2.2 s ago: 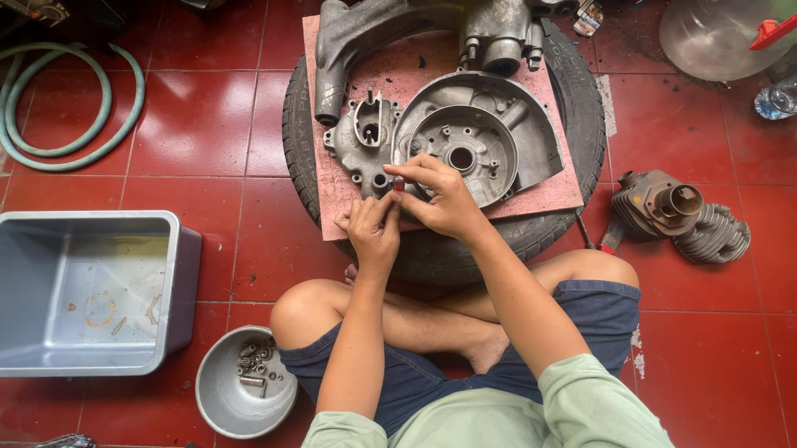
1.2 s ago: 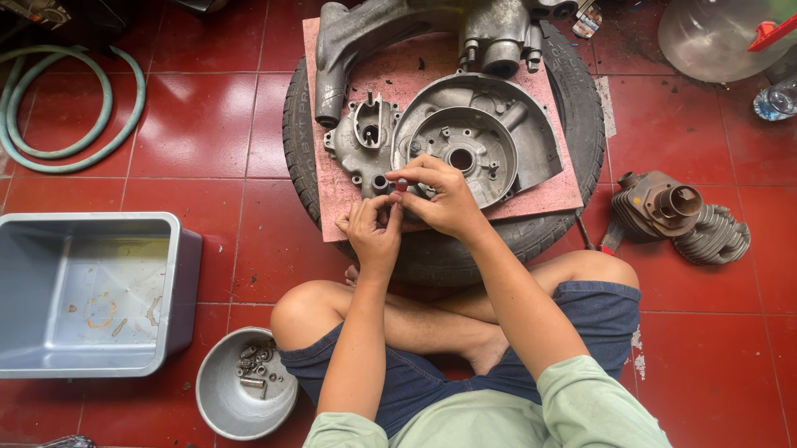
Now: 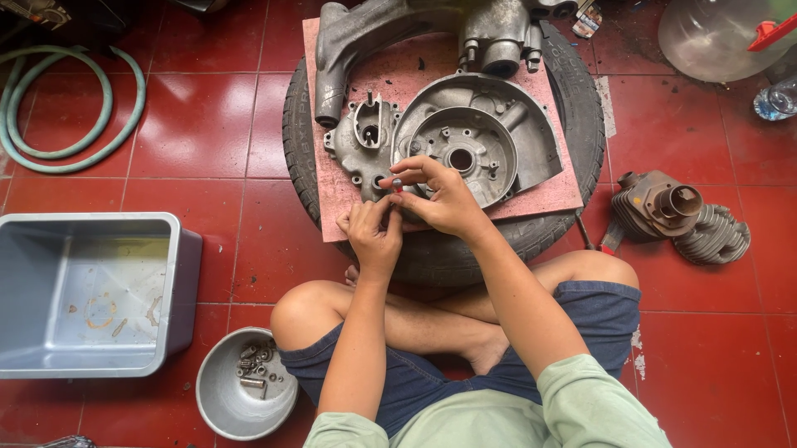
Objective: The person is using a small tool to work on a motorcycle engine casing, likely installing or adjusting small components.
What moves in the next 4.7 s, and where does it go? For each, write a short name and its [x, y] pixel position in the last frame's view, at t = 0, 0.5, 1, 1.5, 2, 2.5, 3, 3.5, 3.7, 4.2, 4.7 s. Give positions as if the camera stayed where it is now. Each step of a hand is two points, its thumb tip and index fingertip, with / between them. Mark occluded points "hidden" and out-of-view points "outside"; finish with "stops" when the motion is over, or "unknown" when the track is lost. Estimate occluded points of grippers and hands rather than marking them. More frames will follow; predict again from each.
small red-handled screwdriver: [396, 189] [395, 188] [397, 188] [396, 188] [396, 186] [393, 193] [357, 139] [356, 145] [349, 154] stops
left hand: [402, 202]/[399, 198] [402, 201]/[399, 197] [402, 201]/[398, 197] [401, 201]/[398, 197] [402, 200]/[399, 197] [400, 201]/[400, 197] [358, 159]/[361, 152] [357, 162]/[359, 160] [354, 166]/[355, 165] [361, 167]/[356, 163] [361, 167]/[356, 164]
right hand: [387, 199]/[387, 171] [392, 198]/[390, 166] [393, 197]/[388, 173] [389, 197]/[391, 174] [389, 193]/[387, 170] [386, 197]/[384, 183] [343, 145]/[340, 127] [340, 150]/[338, 133] stops

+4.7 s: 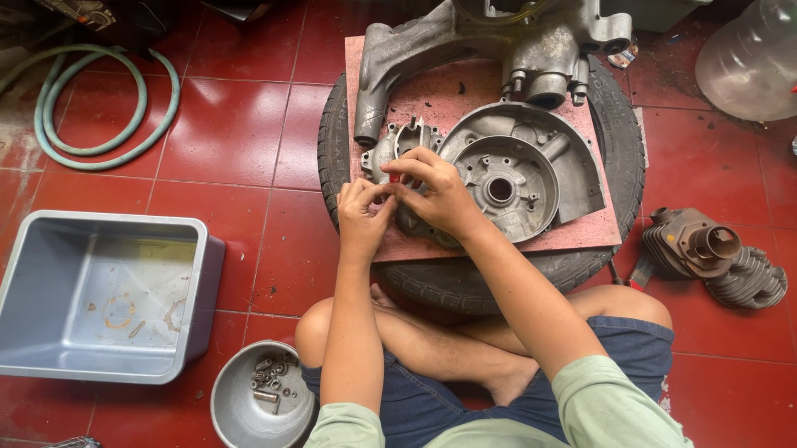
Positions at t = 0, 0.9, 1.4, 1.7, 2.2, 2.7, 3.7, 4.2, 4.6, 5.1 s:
right hand: [386, 185]/[384, 169] [382, 192]/[380, 172] [385, 191]/[387, 167] [382, 190]/[378, 175] [383, 188]/[380, 170] [383, 186]/[385, 175] [382, 190]/[381, 172] [384, 188]/[377, 169] [385, 196]/[392, 162] [386, 175]/[385, 153]

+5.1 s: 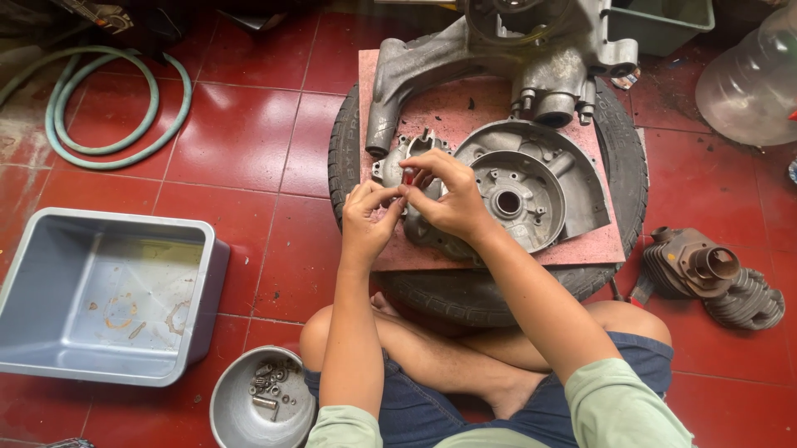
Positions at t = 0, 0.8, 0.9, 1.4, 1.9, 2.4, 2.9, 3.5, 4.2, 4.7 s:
small red-handled screwdriver: [407, 180] [374, 138] [372, 145] [382, 148] [371, 143] stops
left hand: [406, 200]/[406, 195] [375, 154]/[379, 150] [375, 162]/[378, 159] stops
right hand: [399, 186]/[399, 164] [368, 142]/[366, 122] [367, 151]/[367, 131] [364, 148]/[371, 138] [360, 151]/[363, 128] [367, 149]/[365, 123] [372, 145]/[367, 122] [370, 142]/[364, 123] [368, 147]/[367, 130] [369, 147]/[381, 123]

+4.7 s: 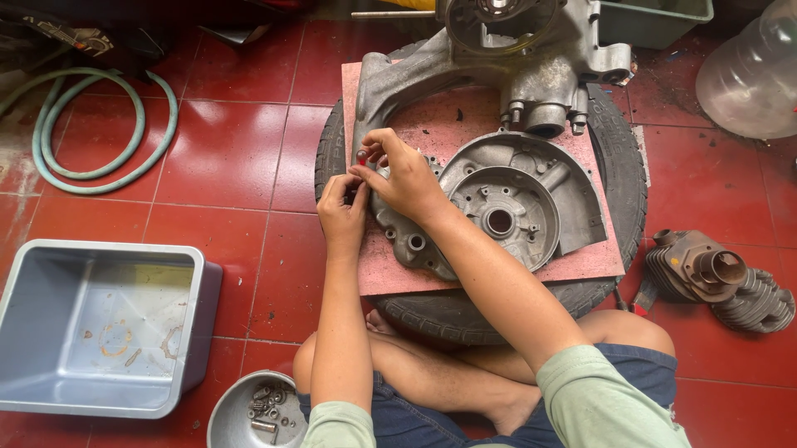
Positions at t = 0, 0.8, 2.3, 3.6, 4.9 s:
right hand: [355, 170]/[366, 145] [351, 177]/[355, 149] [353, 173]/[348, 155] [352, 181]/[370, 160] [353, 170]/[346, 162]

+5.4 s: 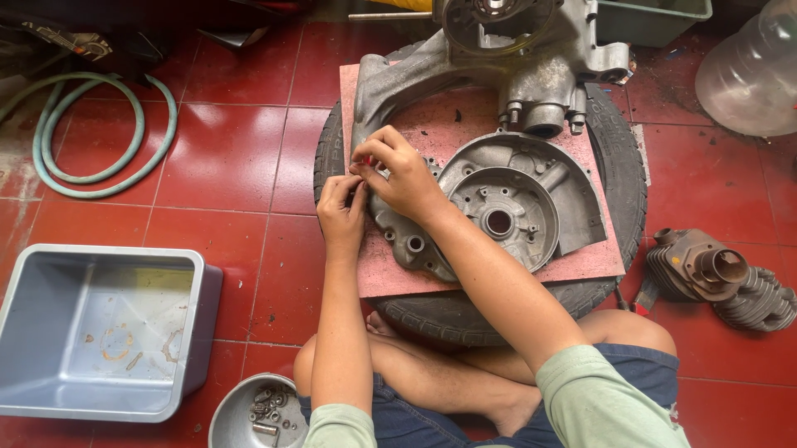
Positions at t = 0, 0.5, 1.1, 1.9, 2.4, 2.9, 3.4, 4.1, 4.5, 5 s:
small red-handled screwdriver: [364, 163] [363, 160] [358, 162] [361, 162] [433, 114] [453, 125] [443, 139] stops
left hand: [365, 182]/[366, 179] [367, 183]/[368, 180] [363, 183]/[366, 181] [366, 184]/[364, 180] [438, 148]/[438, 142] [443, 157]/[450, 156] [438, 163]/[440, 160] [442, 156]/[442, 156] [441, 156]/[435, 159] [438, 156]/[432, 161]
right hand: [356, 166]/[353, 158] [353, 163]/[359, 146] [349, 166]/[354, 139] [353, 171]/[346, 145] [432, 117]/[431, 94] [452, 127]/[455, 110] [435, 142]/[444, 119] [429, 146]/[436, 123] [427, 146]/[442, 130] [427, 153]/[439, 122]

